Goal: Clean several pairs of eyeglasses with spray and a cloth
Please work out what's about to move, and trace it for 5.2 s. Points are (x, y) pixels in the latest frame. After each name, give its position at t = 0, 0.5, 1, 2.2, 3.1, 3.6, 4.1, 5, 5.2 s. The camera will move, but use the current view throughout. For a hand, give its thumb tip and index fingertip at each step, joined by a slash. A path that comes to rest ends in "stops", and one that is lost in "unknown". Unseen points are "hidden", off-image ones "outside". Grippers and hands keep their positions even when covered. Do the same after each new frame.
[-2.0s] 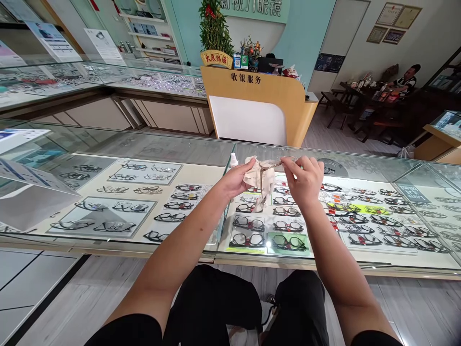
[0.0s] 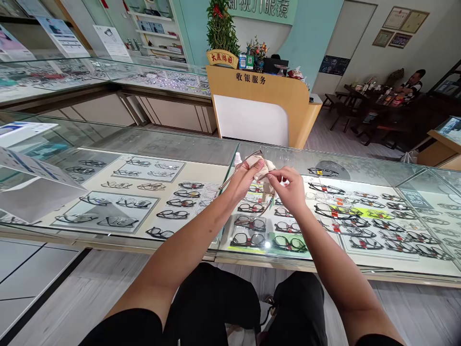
clear-framed eyeglasses: (264, 171) (266, 174) (267, 176) (267, 177) (298, 156) (290, 161) (284, 159) (281, 174) (280, 170)
beige cleaning cloth: (260, 167) (263, 171) (263, 166) (261, 167) (262, 196) stops
left hand: (265, 160)/(262, 167) (269, 167)/(266, 166) (267, 165)/(266, 168) (257, 153)/(258, 160) (268, 176)/(267, 167) (276, 178)/(273, 173) (269, 165)/(264, 165) (258, 164)/(257, 161) (254, 161)/(255, 159)
right hand: (268, 176)/(267, 178) (264, 181)/(265, 183) (269, 174)/(266, 179) (272, 173)/(269, 178) (305, 153)/(302, 155) (295, 157)/(289, 159) (311, 153)/(309, 152) (320, 165)/(307, 165) (313, 168)/(302, 167)

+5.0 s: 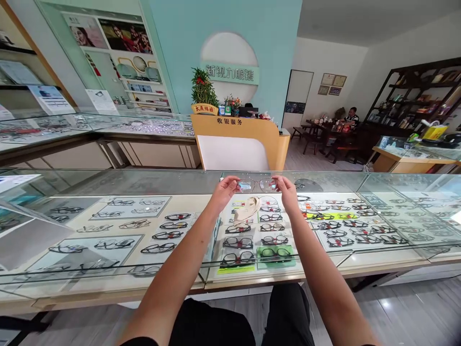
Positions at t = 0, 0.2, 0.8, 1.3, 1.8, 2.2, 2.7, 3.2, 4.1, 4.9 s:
clear-framed eyeglasses: (256, 185) (255, 183) (266, 169) (284, 129) hidden hidden hidden hidden (262, 246) (248, 250)
left hand: (237, 180)/(238, 179) (235, 179)/(237, 179) (234, 160)/(238, 157) unknown
right hand: (279, 174)/(274, 177) (276, 177)/(271, 179) (301, 164)/(289, 162) (446, 90)/(362, 84) unknown

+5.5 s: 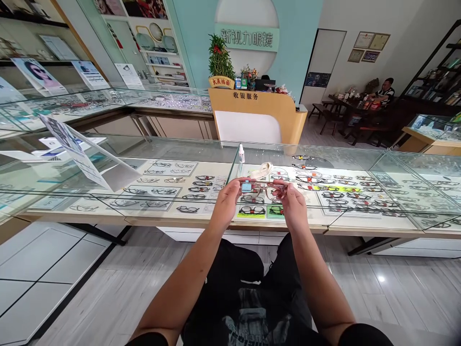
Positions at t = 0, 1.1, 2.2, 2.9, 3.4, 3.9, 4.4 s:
clear-framed eyeglasses: (259, 186) (261, 189) (309, 151) (305, 157) (304, 159) (310, 151) (305, 149)
left hand: (239, 181)/(251, 179) (254, 181)/(260, 182) (255, 156)/(252, 162) stops
right hand: (290, 182)/(275, 182) (267, 196)/(268, 195) (305, 152)/(309, 156) (305, 153)/(308, 155) (306, 155)/(306, 155) (318, 144)/(316, 145) (311, 140)/(310, 142)

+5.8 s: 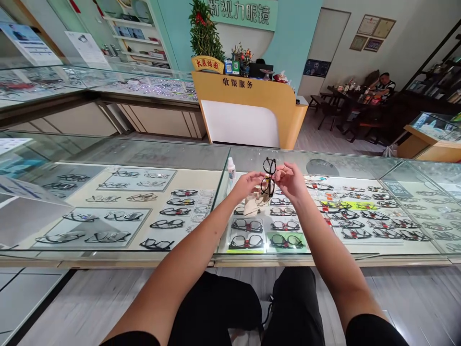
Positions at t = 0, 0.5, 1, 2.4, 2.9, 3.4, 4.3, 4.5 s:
black-framed eyeglasses with yellow tag: (269, 177) (262, 182) (258, 179) (261, 184) (258, 191) (261, 186) (262, 176) (269, 178)
left hand: (266, 179)/(265, 177) (265, 184)/(262, 183) (261, 179)/(257, 176) (261, 184)/(258, 179) (258, 188)/(257, 185) (260, 187)/(258, 182) (256, 174)/(254, 174) unknown
right hand: (283, 162)/(278, 170) (278, 165)/(272, 175) (269, 174)/(277, 179) unknown

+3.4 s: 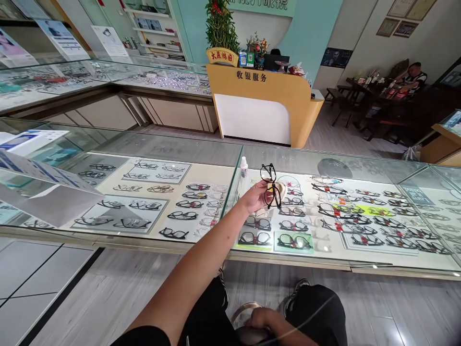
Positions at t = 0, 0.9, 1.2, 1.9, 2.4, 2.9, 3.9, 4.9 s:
black-framed eyeglasses with yellow tag: (272, 185) (274, 178) (281, 180) (282, 174) (295, 161) (303, 159) (298, 161) (291, 173)
small white spray bottle: (244, 167) (244, 167) (244, 167) (244, 167) (244, 167) (244, 167) (246, 165) (247, 182)
left hand: (272, 187)/(270, 182) (269, 176)/(266, 175) unknown
right hand: (231, 339)/(251, 326) (276, 178)/(278, 181) (286, 181)/(287, 184) (283, 174)/(285, 177) (297, 162)/(297, 165) (304, 159)/(304, 161) (301, 161)/(299, 163) (294, 175)/(292, 176)

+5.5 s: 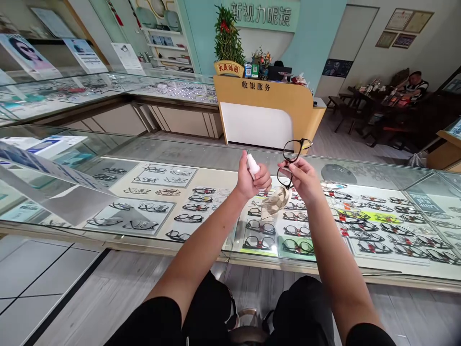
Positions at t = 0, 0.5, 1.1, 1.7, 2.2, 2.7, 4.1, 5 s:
beige cleaning cloth: (274, 202) (274, 202) (274, 202) (274, 202) (274, 202) (274, 202) hidden (273, 180)
black-framed eyeglasses with yellow tag: (289, 163) (269, 176) (274, 173) (285, 167) (301, 163) (310, 164) (308, 165) (296, 172)
left hand: (239, 151)/(255, 178) (254, 161)/(257, 179) (262, 165)/(257, 181) (267, 168)/(260, 178) (258, 171)/(255, 168) (261, 168)/(255, 161) unknown
right hand: (289, 166)/(291, 167) (268, 176)/(271, 180) (275, 172)/(277, 176) (286, 166)/(288, 170) (301, 163)/(304, 167) (311, 163)/(312, 168) (310, 164)/(311, 169) (297, 172)/(299, 175)

